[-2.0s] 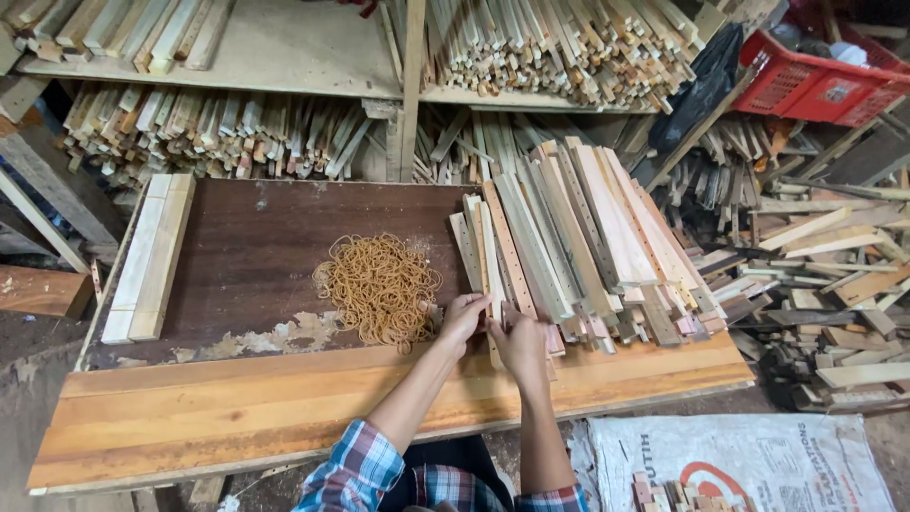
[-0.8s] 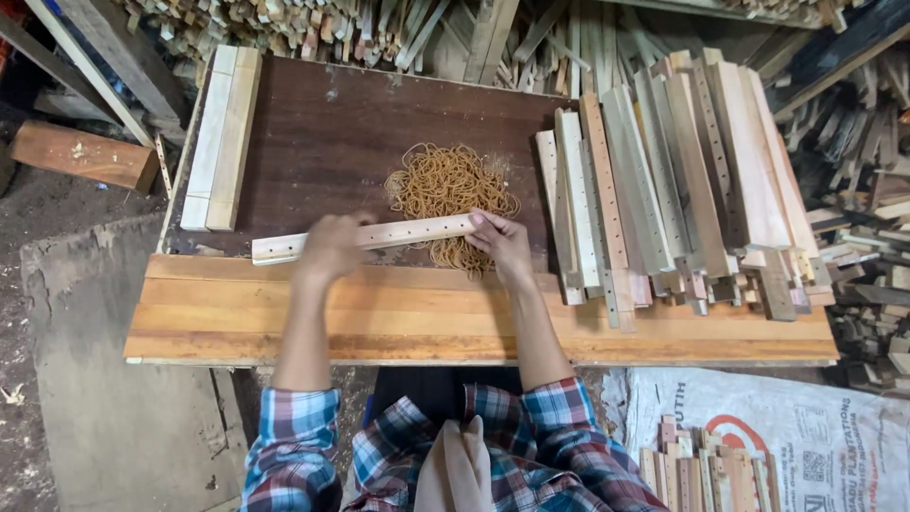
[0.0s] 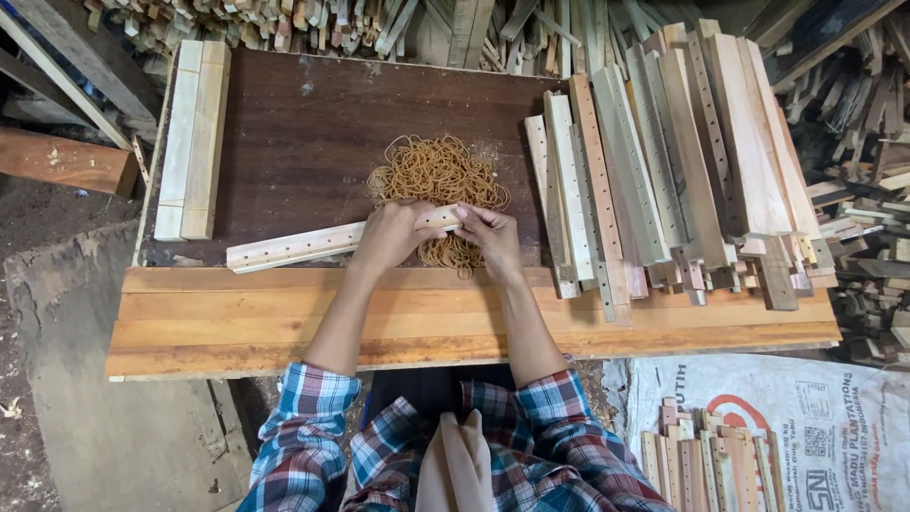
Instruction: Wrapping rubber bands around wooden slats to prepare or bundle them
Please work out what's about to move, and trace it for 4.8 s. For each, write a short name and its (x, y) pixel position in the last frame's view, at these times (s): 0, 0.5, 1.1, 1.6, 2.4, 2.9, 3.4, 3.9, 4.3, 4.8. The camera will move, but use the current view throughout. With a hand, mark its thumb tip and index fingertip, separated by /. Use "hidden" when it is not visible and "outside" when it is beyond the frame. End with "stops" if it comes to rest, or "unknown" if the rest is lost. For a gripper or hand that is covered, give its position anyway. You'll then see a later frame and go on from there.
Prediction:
bundle of pale drilled wooden slats: (346, 238) (350, 238) (347, 234) (361, 237) (373, 241) (376, 250) (385, 252) (418, 177) (473, 188) (372, 228)
tan rubber band: hidden (471, 178) (480, 207) (453, 213) (468, 217) (466, 235) (467, 259) (466, 257) (418, 286) (283, 254)
left hand: (438, 238)/(435, 218) (432, 244)/(424, 215) (432, 238)/(419, 218) (440, 240)/(441, 208) (468, 241)/(453, 215) (468, 266)/(450, 230) (466, 297)/(463, 236) (443, 204)/(441, 195) (462, 249)/(448, 214) (348, 249)/(355, 225)
right hand: (457, 209)/(459, 201) (466, 175)/(469, 178) (482, 191)/(485, 185) (439, 227)/(458, 199) (470, 210)/(473, 204) (468, 229)/(470, 231) (465, 261)/(464, 252) (475, 252)/(467, 244) (493, 211)/(496, 189) (488, 201)/(482, 191)

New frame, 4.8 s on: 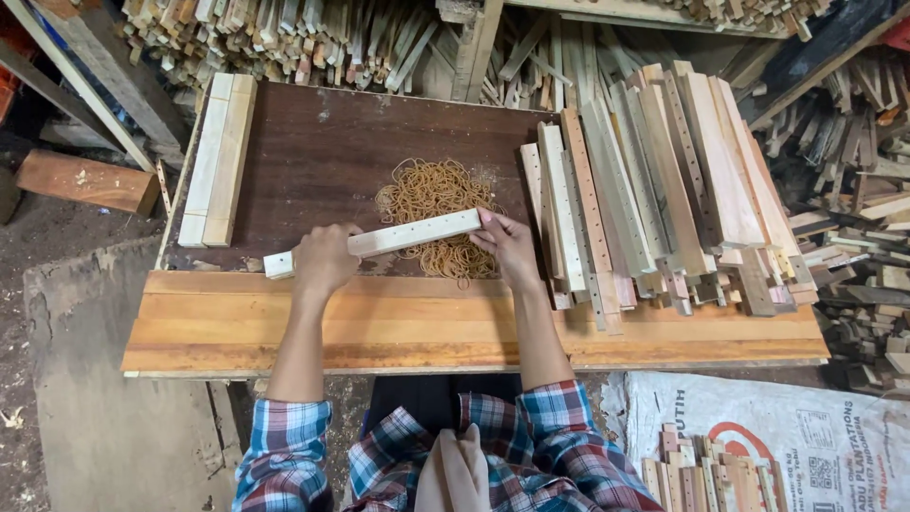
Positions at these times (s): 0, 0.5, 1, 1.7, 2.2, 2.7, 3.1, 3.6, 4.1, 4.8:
bundle of pale drilled wooden slats: (375, 242) (364, 250) (365, 250) (364, 248) (376, 247) (381, 252) (384, 239) (397, 269) (402, 277) (315, 182)
tan rubber band: (291, 263) (286, 263) (285, 261) (283, 262) (293, 260) (299, 261) (306, 274) (318, 280) (322, 270) (295, 116)
tan rubber band: hidden hidden (467, 169) (481, 189) (495, 227) (468, 237) (460, 253) (475, 252) (479, 280) (330, 236)
left hand: (353, 261)/(360, 239) (446, 257)/(435, 238) (447, 258)/(437, 242) (441, 255)/(435, 235) (449, 255)/(445, 235) (455, 263)/(451, 244) (458, 226)/(455, 201) (475, 280)/(468, 236) (472, 315)/(475, 263) (328, 226)/(334, 221)
right hand: (484, 217)/(479, 208) (470, 226)/(472, 219) (468, 171)/(466, 170) (492, 174)/(483, 166) (505, 224)/(510, 215) (466, 244)/(467, 218) (489, 286)/(467, 312) (477, 245)/(477, 237) (470, 299)/(474, 283) (325, 227)/(335, 218)

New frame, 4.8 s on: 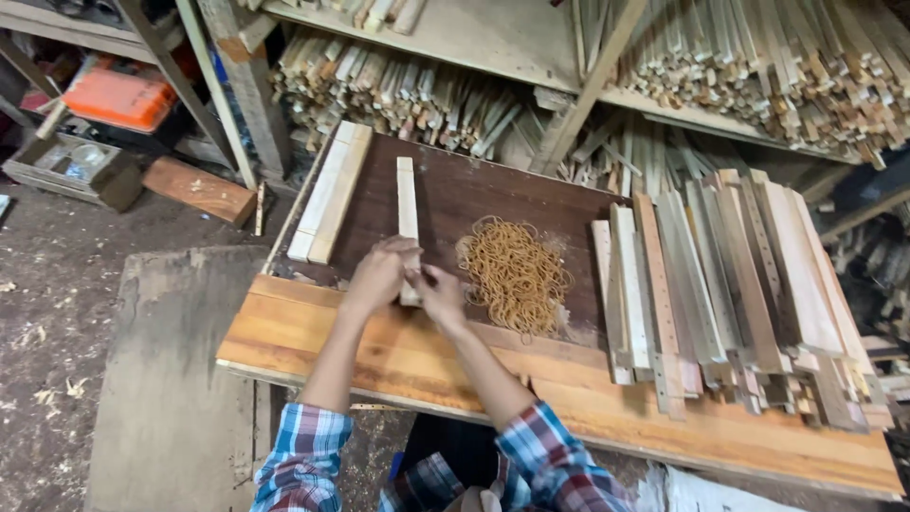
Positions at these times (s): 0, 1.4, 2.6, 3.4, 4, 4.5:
bundle of pale drilled wooden slats: (408, 228) (360, 198) stops
bundle of pale drilled wooden slats: (631, 286) (631, 286) (615, 287) (615, 273) (626, 277) (453, 285)
tan rubber band: (405, 171) (381, 142) stops
tan rubber band: (411, 277) (346, 238) stops
left hand: (410, 268)/(414, 264) (552, 293)/(568, 288) (596, 325)/(587, 309) (599, 314)/(589, 310) (537, 345)/(548, 318) (421, 317)/(421, 285)
right hand: (405, 268)/(413, 262) (541, 309)/(540, 303) (632, 352)/(632, 331) (600, 344)/(616, 326) (614, 274)/(610, 276) (540, 266)/(543, 251)

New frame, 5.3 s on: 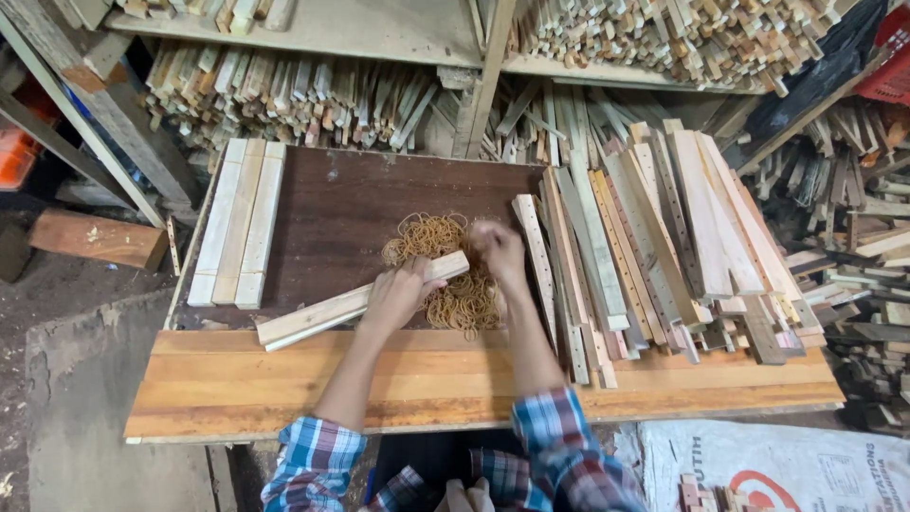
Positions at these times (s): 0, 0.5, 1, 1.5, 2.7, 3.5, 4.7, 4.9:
bundle of pale drilled wooden slats: (364, 302) (366, 302) (364, 308) (372, 306) (388, 336) (435, 266) (369, 327) (369, 327)
tan rubber band: hidden (468, 207) (476, 261) (456, 297) (467, 322) (448, 356) (296, 356) (296, 355)
left hand: (438, 287)/(427, 272) (442, 292)/(428, 278) (441, 297)/(428, 282) (444, 294)/(448, 261) (459, 356)/(464, 294) (459, 298)/(447, 290) (439, 318)/(428, 300) (437, 318)/(427, 301)
right hand: (481, 232)/(470, 229) (469, 206)/(468, 205) (484, 266)/(479, 248) (440, 317)/(477, 264) (467, 343)/(463, 319) (438, 317)/(453, 322) (457, 224)/(449, 214) (455, 227)/(449, 221)

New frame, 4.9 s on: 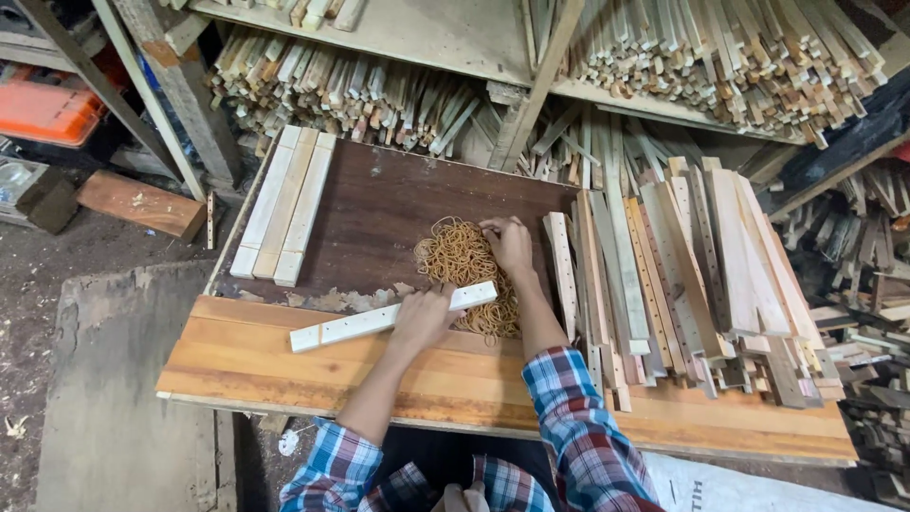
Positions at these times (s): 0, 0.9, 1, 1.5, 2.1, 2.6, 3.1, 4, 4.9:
bundle of pale drilled wooden slats: (394, 317) (391, 318) (394, 319) (402, 307) (418, 338) (432, 314) (358, 219) (331, 208) (331, 208)
tan rubber band: (320, 334) (314, 334) (316, 334) (321, 337) (335, 340) (381, 257) (369, 162) hidden (348, 148)
tan rubber band: (483, 229) (504, 275) (496, 289) (490, 314) (500, 333) (481, 366) (419, 323) (317, 252) (317, 252)
left hand: (459, 319)/(450, 301) (458, 321)/(449, 302) (463, 322)/(456, 301) (472, 296)/(472, 270) (489, 350)/(479, 324) (461, 362)/(480, 345) (354, 261)/(366, 245) (414, 268)/(419, 241) (588, 306)/(577, 293)
right hand: (485, 235)/(481, 228) (494, 280)/(511, 267) (484, 294)/(499, 279) (531, 332)/(521, 342) (506, 314)/(502, 303) (485, 360)/(476, 340) (359, 264)/(357, 248) (417, 266)/(408, 253) (587, 332)/(589, 324)

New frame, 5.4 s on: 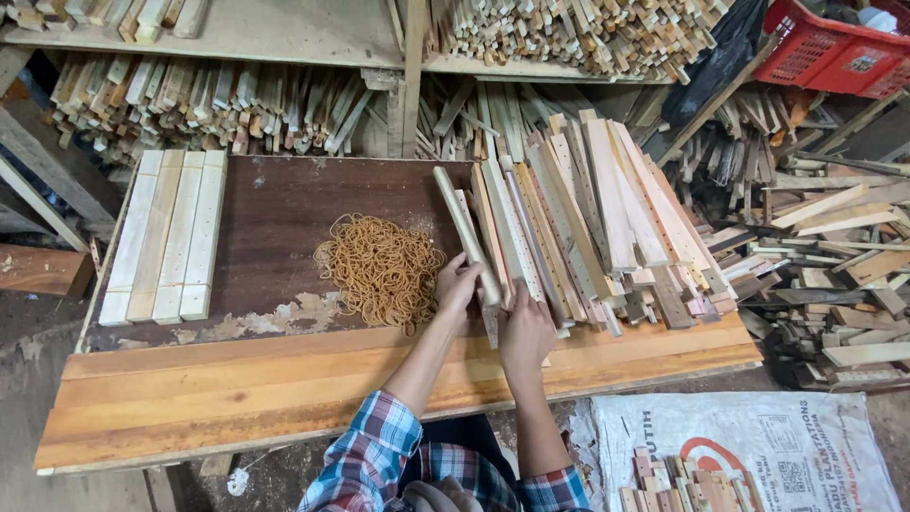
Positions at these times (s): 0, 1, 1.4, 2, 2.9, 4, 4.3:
bundle of pale wooden slats: (468, 238) (459, 270) (381, 305) (329, 322) (313, 310) (317, 297) (323, 292)
left hand: (482, 265)/(463, 255) (462, 324)/(454, 307) (321, 377)/(330, 346) (265, 368)/(273, 344) (376, 285)/(370, 267) (374, 267)/(373, 248) (380, 261)/(377, 248)
right hand: (499, 319)/(515, 290) (469, 308)/(467, 299) (450, 264)/(465, 238) (411, 286)/(415, 275) (411, 251)/(394, 242) (392, 256)/(392, 253) (385, 257)/(388, 256)

